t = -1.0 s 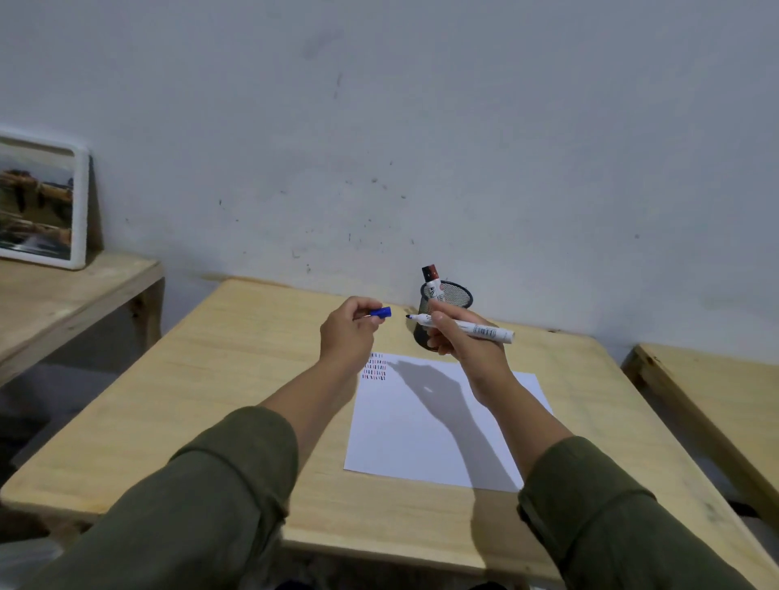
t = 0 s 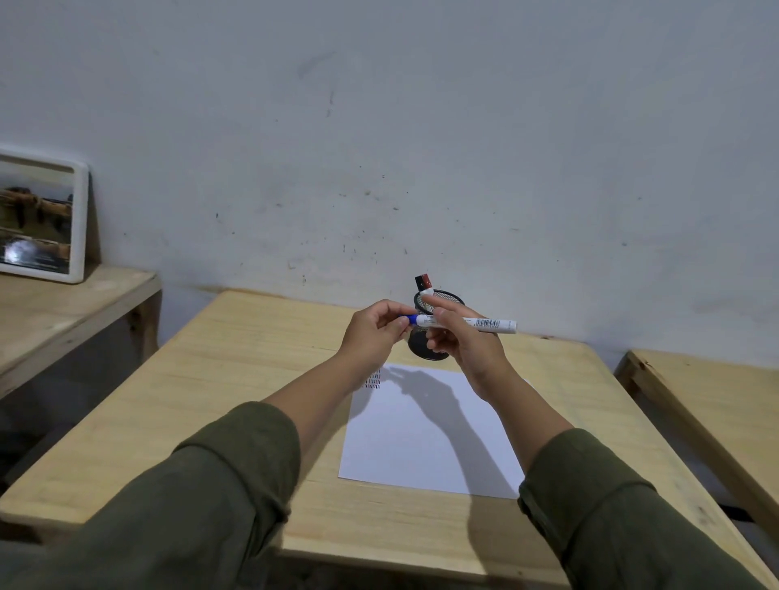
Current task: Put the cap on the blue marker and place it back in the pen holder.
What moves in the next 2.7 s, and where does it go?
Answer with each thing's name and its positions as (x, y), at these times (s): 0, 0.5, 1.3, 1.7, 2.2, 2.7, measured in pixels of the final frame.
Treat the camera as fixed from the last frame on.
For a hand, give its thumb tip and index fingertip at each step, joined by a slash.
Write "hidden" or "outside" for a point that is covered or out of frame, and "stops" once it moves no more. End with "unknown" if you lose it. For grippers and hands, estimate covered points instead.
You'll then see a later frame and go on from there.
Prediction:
white-barreled blue marker: (465, 324) (456, 330) (428, 323) (451, 265) (432, 293) (426, 307)
blue marker cap: (409, 320) (406, 322) (413, 275) (445, 227) (422, 261) (419, 279)
left hand: (402, 321)/(415, 314) (399, 321)/(411, 317) (407, 272)/(417, 260) (421, 292)/(413, 275) (425, 306)/(423, 288) (424, 306)/(426, 292)
right hand: (434, 312)/(420, 299) (423, 318)/(409, 306) (427, 323)/(416, 309) (447, 269)/(447, 264) (431, 299)/(432, 294) (428, 311)/(432, 308)

